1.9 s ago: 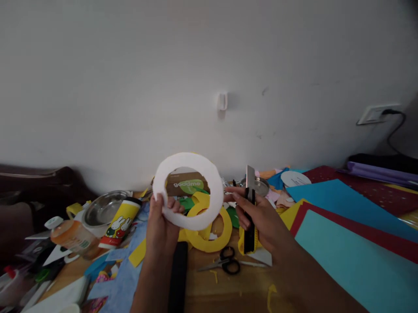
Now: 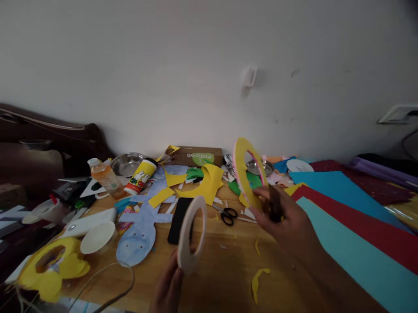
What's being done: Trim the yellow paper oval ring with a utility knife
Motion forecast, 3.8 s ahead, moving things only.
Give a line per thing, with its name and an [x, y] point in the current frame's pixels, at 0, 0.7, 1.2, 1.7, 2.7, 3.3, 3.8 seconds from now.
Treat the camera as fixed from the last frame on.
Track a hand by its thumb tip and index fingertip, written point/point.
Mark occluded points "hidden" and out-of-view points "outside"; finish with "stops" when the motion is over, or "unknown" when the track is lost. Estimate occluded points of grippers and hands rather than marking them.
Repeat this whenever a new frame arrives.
yellow paper ring with pink edge: [251, 176] [205, 227] [204, 237] [214, 249] [209, 266] [209, 287] [236, 267]
utility knife: [275, 207] [213, 259] [213, 280] [243, 227] [252, 214] [232, 192] [232, 192]
left hand: [182, 264]/[187, 247] [194, 253]/[200, 247] [171, 228]/[191, 230] [177, 244]/[199, 252] [184, 261]/[183, 242] [171, 290]/[188, 273] [208, 234]/[202, 219]
right hand: [247, 208]/[249, 195] [215, 271]/[201, 245] [225, 273]/[209, 259] [232, 227]/[232, 216] [255, 221]/[255, 218] [248, 264]/[238, 237] [297, 311]/[280, 292]

